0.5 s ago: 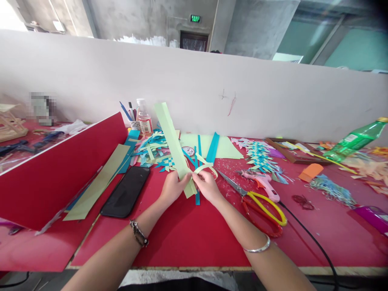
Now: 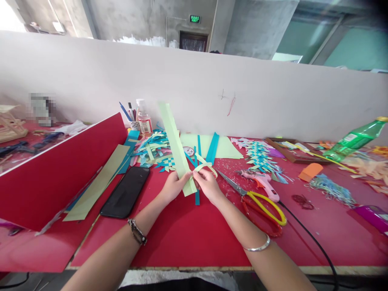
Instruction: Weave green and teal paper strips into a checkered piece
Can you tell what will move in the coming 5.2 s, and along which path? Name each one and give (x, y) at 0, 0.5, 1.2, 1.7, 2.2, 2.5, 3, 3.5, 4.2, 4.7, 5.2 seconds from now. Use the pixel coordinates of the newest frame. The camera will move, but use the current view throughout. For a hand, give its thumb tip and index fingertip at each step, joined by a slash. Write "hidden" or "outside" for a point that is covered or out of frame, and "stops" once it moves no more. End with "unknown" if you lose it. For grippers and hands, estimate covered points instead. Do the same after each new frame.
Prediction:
wide light green paper strip: (176, 147) (175, 146) (177, 145) (174, 147) (177, 149) (170, 141) (173, 138) (159, 129) (115, 175) stops
narrow light green paper strip: (203, 166) (201, 166) (199, 165) (202, 168) (200, 166) (204, 168) (197, 162) (197, 163) (186, 164) (180, 181) (194, 185)
left hand: (192, 172)/(193, 177) (191, 174)/(192, 176) (190, 172)/(188, 177) (190, 173)/(190, 174) (192, 173)/(192, 178) (189, 172)/(189, 175) (189, 171)/(188, 174) (167, 161)/(160, 152) (183, 176)/(185, 179) (186, 166)/(194, 175) (199, 185)/(203, 196)
right hand: (192, 171)/(195, 179) (191, 173)/(194, 179) (190, 174)/(194, 181) (191, 173)/(194, 180) (192, 171)/(195, 180) (192, 171)/(196, 179) (192, 173)/(197, 180) (192, 175)/(196, 179) (184, 197)/(174, 194) (192, 187)/(186, 183) (199, 175)/(200, 183)

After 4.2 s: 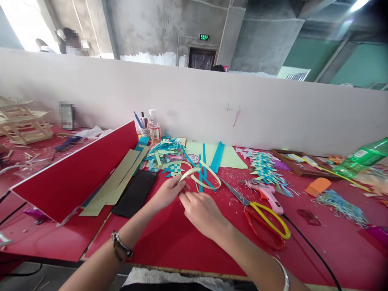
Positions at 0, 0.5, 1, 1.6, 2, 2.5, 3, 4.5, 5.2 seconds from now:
narrow light green paper strip: (192, 171) (185, 186) (198, 190) (190, 202) (181, 202) (188, 193) (192, 193) (198, 190) (197, 189)
left hand: (188, 181)/(190, 185) (191, 172)/(199, 181) (203, 191)/(207, 202) (199, 190)/(203, 201) (195, 187)/(195, 197) (197, 191)/(203, 197) (196, 189)/(194, 198) (193, 186)/(191, 192) (194, 186)/(190, 192)
right hand: (189, 201)/(179, 197) (197, 192)/(191, 188) (203, 181)/(204, 189) (200, 191)/(191, 187) (198, 193)/(191, 185) (204, 187)/(203, 191) (206, 186)/(206, 184) (201, 191)/(203, 192) (198, 191)/(202, 198)

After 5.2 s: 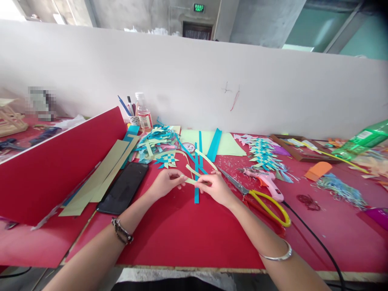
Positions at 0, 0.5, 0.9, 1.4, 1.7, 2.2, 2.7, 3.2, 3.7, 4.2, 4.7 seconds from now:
narrow light green paper strip: (192, 181) (194, 177) (193, 174) (192, 172) (191, 171) (189, 165) (193, 162) (207, 223) (177, 207) (161, 202) (161, 202)
narrow light green paper strip: (213, 166) (213, 166) (213, 166) (213, 166) (213, 166) (213, 166) (213, 166) (213, 166) (213, 166) (205, 158) (181, 179)
left hand: (188, 178)/(185, 185) (185, 172)/(184, 177) (183, 167)/(183, 173) (181, 167)/(182, 173) (179, 165)/(180, 171) (171, 160)/(173, 162) (171, 159)/(174, 160) (169, 159)/(187, 167) (192, 186)/(191, 194) (180, 169)/(182, 174) (182, 169)/(185, 172)
right hand: (193, 183)/(197, 190) (195, 182)/(192, 185) (196, 181)/(194, 181) (198, 179)/(195, 186) (199, 177)/(197, 182) (208, 168)/(206, 170) (215, 162)/(215, 170) (219, 178)/(220, 185) (201, 177)/(201, 180) (209, 167)/(207, 168) (194, 184)/(193, 190)

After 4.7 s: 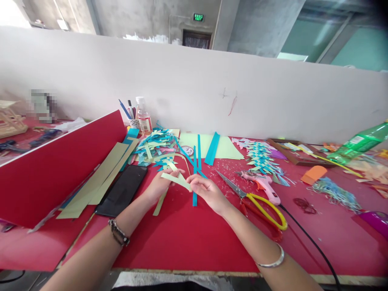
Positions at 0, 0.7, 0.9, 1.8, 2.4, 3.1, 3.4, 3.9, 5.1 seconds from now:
narrow light green paper strip: (180, 181) (180, 179) (181, 180) (186, 177) (187, 176) (189, 181) (189, 180) (194, 180) (188, 172)
left hand: (181, 171)/(184, 175) (189, 182)/(195, 180) (186, 179)/(193, 179) (182, 172)/(180, 175) (180, 171)/(175, 171) (185, 177)/(186, 179) (186, 176)/(184, 180) (183, 172)/(182, 177) (174, 165)/(175, 168)
right hand: (192, 187)/(191, 193) (190, 183)/(191, 187) (192, 181)/(193, 182) (193, 182)/(200, 186) (195, 182)/(201, 186) (193, 186)/(188, 182) (194, 184)/(192, 190) (194, 189)/(193, 186) (200, 177)/(198, 178)

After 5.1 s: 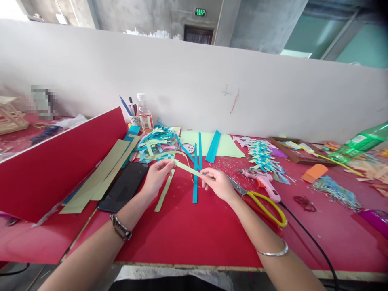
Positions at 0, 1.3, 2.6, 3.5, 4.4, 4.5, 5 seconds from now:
narrow light green paper strip: (189, 169) (192, 172) (194, 161) (168, 212) (158, 218) stops
narrow light green paper strip: (182, 153) (182, 153) (182, 153) (182, 153) (180, 172) (184, 180) (191, 180)
left hand: (175, 162)/(176, 166) (180, 167)/(180, 171) (172, 161)/(172, 165) (170, 195)/(176, 192) (178, 161)/(193, 173) (188, 165)/(196, 185) (192, 184)/(189, 194)
right hand: (201, 175)/(199, 176) (200, 178)/(198, 182) (214, 163)/(214, 172) (174, 178)/(175, 175) (183, 158)/(185, 157) (186, 162)/(188, 161) (201, 172)/(198, 171)

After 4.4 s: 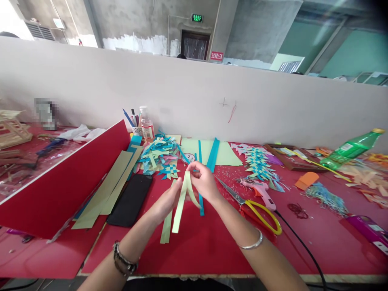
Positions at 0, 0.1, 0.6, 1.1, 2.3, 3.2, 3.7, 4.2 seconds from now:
narrow light green paper strip: (185, 188) (189, 195) (195, 195) (194, 208) (190, 214) (187, 214) (189, 214) (186, 209)
left hand: (183, 178)/(196, 187) (192, 181)/(199, 199) (196, 199)/(193, 208) (194, 212)/(192, 222) (188, 219)/(185, 223) (186, 221)/(187, 214) (185, 214)/(185, 213) (183, 211)/(183, 215)
right hand: (187, 173)/(188, 172) (190, 178)/(191, 177) (203, 186)/(201, 185) (194, 206)/(198, 213) (192, 212)/(198, 221) (192, 216)/(195, 219) (190, 217)/(190, 212) (189, 208)/(192, 216)

